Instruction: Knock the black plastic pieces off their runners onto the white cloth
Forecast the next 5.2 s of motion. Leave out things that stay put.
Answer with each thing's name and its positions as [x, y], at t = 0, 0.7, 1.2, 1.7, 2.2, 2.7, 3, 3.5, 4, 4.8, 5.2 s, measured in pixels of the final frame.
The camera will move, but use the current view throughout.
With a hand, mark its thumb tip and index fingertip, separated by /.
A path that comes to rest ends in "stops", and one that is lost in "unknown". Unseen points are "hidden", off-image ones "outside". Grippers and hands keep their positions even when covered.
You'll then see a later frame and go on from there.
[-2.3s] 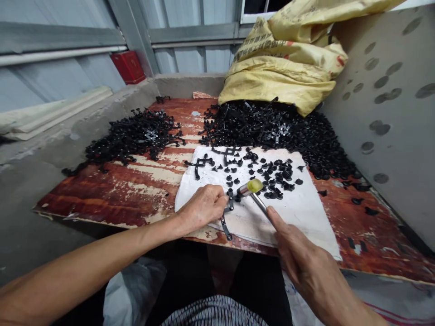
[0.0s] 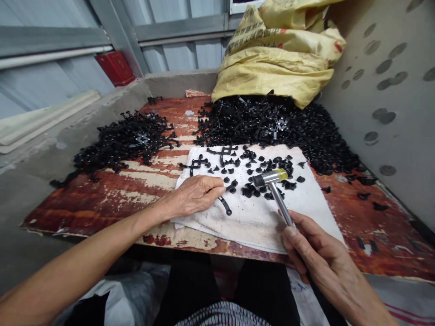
small mallet with yellow and black tips: [282, 206] [281, 207] [281, 208] [276, 207] [265, 195] [259, 188] [272, 192] [284, 195] stops
black plastic branched runner: [220, 194] [220, 195] [219, 194] [218, 194] [219, 194] [219, 195] [219, 197] [201, 184] stops
left hand: [224, 189]/[211, 199] [223, 189]/[210, 199] [222, 189]/[211, 198] [223, 190]/[209, 195] [224, 191]/[211, 196] [223, 192]/[211, 199] [223, 192]/[210, 199] [219, 176]/[210, 183] [218, 175]/[209, 178] stops
right hand: [283, 223]/[273, 216] [281, 224]/[271, 216] [284, 227]/[273, 216] [283, 227]/[270, 213] [282, 226]/[269, 190] [284, 224]/[263, 188] [283, 226]/[264, 190] [288, 212]/[280, 192] [290, 214]/[282, 195] stops

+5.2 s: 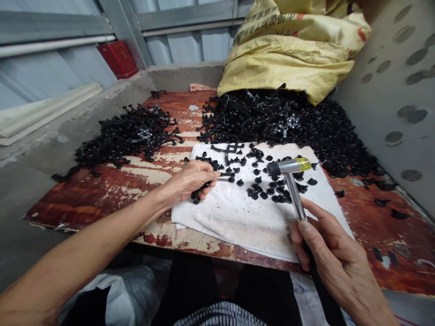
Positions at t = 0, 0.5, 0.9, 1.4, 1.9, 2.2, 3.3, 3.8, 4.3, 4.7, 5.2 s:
small mallet with yellow and black tips: [297, 199] [284, 198] [267, 189] [265, 190] [275, 173] [253, 180] [280, 183] [284, 184] [273, 188] [304, 191] [302, 195]
black plastic branched runner: hidden hidden hidden hidden hidden hidden [196, 162] [193, 166] [244, 229] [227, 195] [226, 191]
left hand: [219, 174]/[213, 178] [219, 174]/[211, 178] [219, 174]/[213, 177] [220, 175]/[212, 179] [218, 174]/[211, 178] [217, 176]/[212, 180] [203, 165]/[200, 161] [203, 159]/[199, 157] [254, 215]/[246, 220] [234, 183]/[230, 193] [231, 181]/[230, 190]
right hand: [302, 221]/[293, 198] [293, 221]/[283, 196] [280, 216]/[268, 186] [280, 217]/[266, 187] [286, 209]/[267, 171] [279, 210]/[261, 176] [285, 202]/[276, 191] [281, 200]/[276, 199] [257, 199]/[262, 204] [287, 201]/[283, 207] [285, 206]/[285, 209]

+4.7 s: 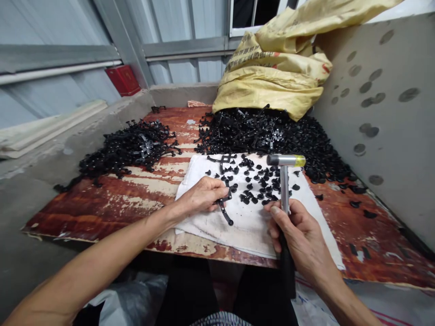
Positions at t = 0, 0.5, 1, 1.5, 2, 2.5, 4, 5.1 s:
small mallet with yellow and black tips: [285, 194] [285, 198] [285, 197] [285, 198] [268, 196] [266, 188] [272, 197] [277, 188]
right hand: [271, 203]/[270, 209] [270, 207]/[272, 211] [271, 208]/[273, 212] [272, 208]/[274, 210] [272, 214]/[262, 200] [282, 220]/[269, 182] [276, 217]/[271, 192] [284, 218]/[274, 185]

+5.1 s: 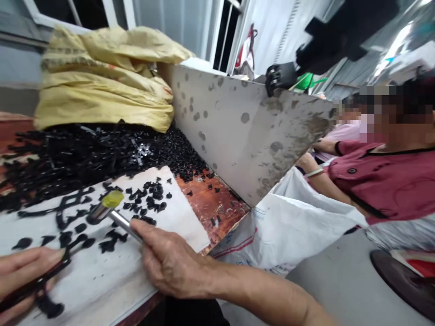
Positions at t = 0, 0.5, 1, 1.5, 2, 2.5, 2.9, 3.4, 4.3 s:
small mallet with yellow and black tips: [126, 225] [125, 234] [126, 238] [126, 238] [125, 238] [125, 238] [97, 241] [78, 254] [113, 227]
black plastic branched runner: hidden [28, 293] [27, 293] [26, 296] [26, 297] [30, 296] [29, 296] [27, 295] [31, 317]
right hand: [141, 254]/[121, 223] [139, 255]/[122, 228] [137, 257]/[124, 228] [136, 258]/[123, 230] [136, 257]/[123, 229] [137, 260]/[123, 230] [127, 263]/[89, 239] [132, 264]/[78, 248] [103, 258]/[109, 254]

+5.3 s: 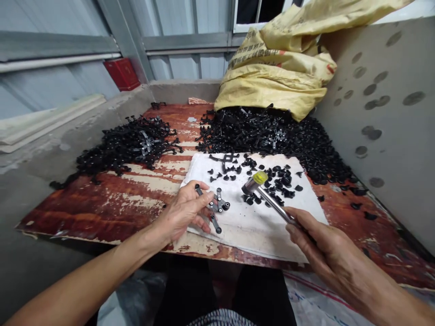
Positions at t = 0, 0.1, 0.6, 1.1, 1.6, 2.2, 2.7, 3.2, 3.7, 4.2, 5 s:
small mallet with yellow and black tips: [275, 206] [274, 210] [271, 205] [272, 197] [264, 194] [248, 195] [257, 200] [243, 183] [239, 181] [229, 192] [242, 199]
black plastic branched runner: [213, 206] [212, 203] [213, 205] [214, 206] [211, 217] [213, 217] [207, 207] [208, 190] [193, 200] [203, 204] [195, 184]
left hand: [222, 192]/[207, 188] [221, 189]/[207, 186] [220, 194]/[209, 186] [222, 193]/[212, 188] [222, 203]/[215, 199] [217, 202]/[213, 201] [218, 196]/[210, 198] [212, 184]/[218, 178] [198, 189]/[203, 188] [212, 196]/[208, 196] [202, 180]/[194, 180]
right hand: [288, 227]/[279, 215] [289, 231]/[278, 216] [285, 223]/[274, 213] [285, 215]/[275, 206] [278, 207]/[267, 204] [262, 209]/[253, 208] [270, 216]/[260, 209] [252, 198]/[246, 195] [249, 194]/[244, 196] [226, 205]/[225, 211] [238, 212]/[235, 214]

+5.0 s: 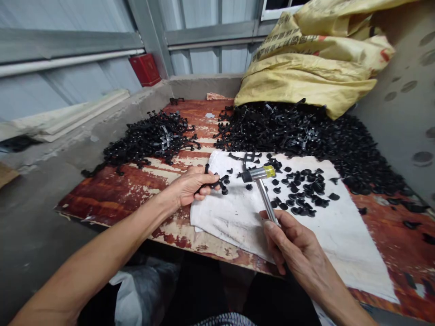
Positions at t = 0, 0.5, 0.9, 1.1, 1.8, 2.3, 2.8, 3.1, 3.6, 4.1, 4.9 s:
small mallet with yellow and black tips: [268, 203] [275, 202] [276, 202] [276, 202] [275, 203] [255, 190] [245, 185] [255, 177] [245, 183] [314, 198] [318, 209]
black plastic branched runner: [215, 182] [217, 181] [217, 181] [217, 181] [217, 181] [216, 180] [216, 182] [215, 182] [216, 183] [232, 198] [240, 203]
left hand: [222, 179]/[214, 178] [222, 178]/[217, 178] [221, 177]/[218, 178] [221, 177]/[218, 177] [221, 177]/[217, 175] [220, 177]/[220, 175] [219, 181]/[218, 177] [218, 180]/[217, 177] [219, 183]/[219, 182] [236, 186]/[230, 193] [248, 191]/[241, 199]
right hand: [264, 218]/[257, 218] [271, 218]/[263, 217] [272, 218]/[264, 216] [271, 219]/[264, 216] [272, 219]/[263, 215] [268, 215]/[255, 186] [266, 214]/[246, 182] [271, 210]/[254, 174] [267, 210]/[248, 179] [314, 222]/[306, 200] [321, 228]/[310, 211]

